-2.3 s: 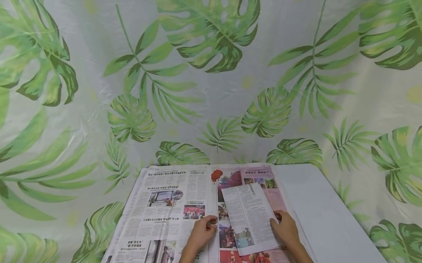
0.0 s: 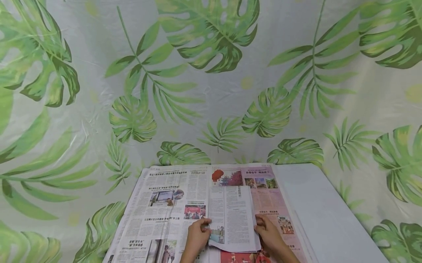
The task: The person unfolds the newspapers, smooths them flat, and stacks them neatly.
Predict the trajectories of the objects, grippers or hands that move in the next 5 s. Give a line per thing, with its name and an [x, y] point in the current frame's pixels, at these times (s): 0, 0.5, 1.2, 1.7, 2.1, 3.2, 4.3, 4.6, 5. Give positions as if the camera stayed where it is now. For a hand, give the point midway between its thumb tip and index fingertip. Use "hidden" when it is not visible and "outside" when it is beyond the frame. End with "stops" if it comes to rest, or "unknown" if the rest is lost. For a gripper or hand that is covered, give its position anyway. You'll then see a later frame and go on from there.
left hand: [214, 225] [212, 222] [214, 219] [236, 224] [244, 229] [247, 229] [236, 223] [230, 219] [223, 218]
right hand: [257, 219] [258, 221] [255, 226] [254, 226] [251, 226] [250, 227] [250, 227] [252, 227] [255, 228]

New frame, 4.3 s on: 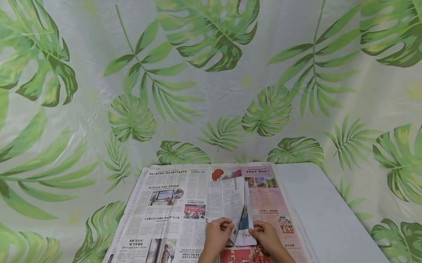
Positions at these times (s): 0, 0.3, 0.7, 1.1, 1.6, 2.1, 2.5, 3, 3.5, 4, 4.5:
left hand: [236, 222] [230, 219] [223, 217] [217, 216] [210, 214] [204, 212] [199, 212] [193, 213] [189, 215] [184, 218] [179, 223]
right hand: [250, 227] [252, 226] [254, 227] [258, 228] [261, 225] [262, 224] [263, 225] [266, 226] [267, 227] stops

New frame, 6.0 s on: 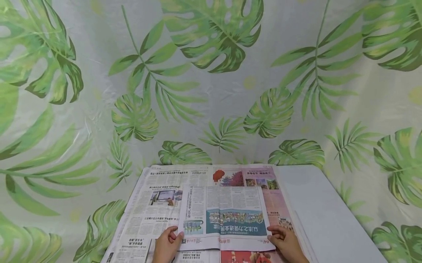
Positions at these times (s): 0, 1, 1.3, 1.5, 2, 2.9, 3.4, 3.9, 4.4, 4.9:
left hand: [183, 228] [184, 229] [184, 231] [183, 233] [185, 229] [186, 223] [186, 222] [186, 221] [182, 219] [182, 216]
right hand: [269, 231] [269, 231] [269, 231] [270, 230] [273, 228] [275, 226] [271, 218] [266, 214] [267, 217] [272, 217]

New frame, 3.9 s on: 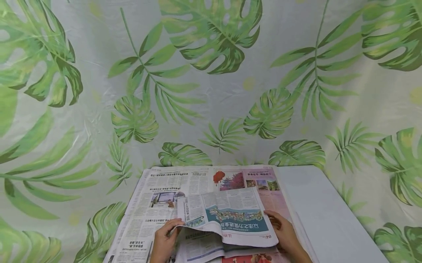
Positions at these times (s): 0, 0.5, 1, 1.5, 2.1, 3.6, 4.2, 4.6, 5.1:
newspaper with red masthead: [222, 220] [224, 221] [225, 223] [226, 224] [227, 227] [227, 225] stops
left hand: [186, 223] [183, 221] [182, 218] [181, 216] [179, 212] [185, 206] [186, 204] [188, 205] [189, 206]
right hand: [266, 215] [268, 218] [273, 219] [277, 219] [279, 216] [272, 214] stops

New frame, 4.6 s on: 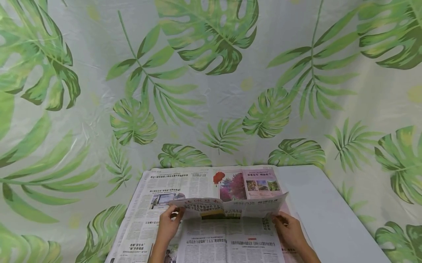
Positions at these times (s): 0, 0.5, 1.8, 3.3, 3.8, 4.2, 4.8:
right hand: [273, 214] [271, 214] [272, 214] [273, 211] [273, 210] [272, 213] [271, 227]

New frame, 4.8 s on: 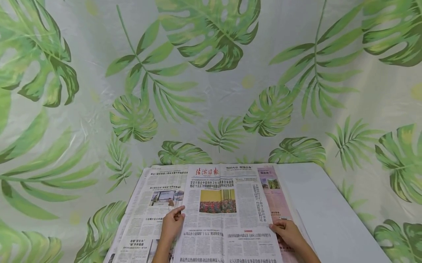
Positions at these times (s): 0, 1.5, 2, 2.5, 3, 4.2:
left hand: [188, 209] [214, 213] [233, 216] [248, 220] [258, 224] [255, 226]
right hand: [271, 224] [272, 230] [270, 228] [266, 228] [262, 231] [263, 230]

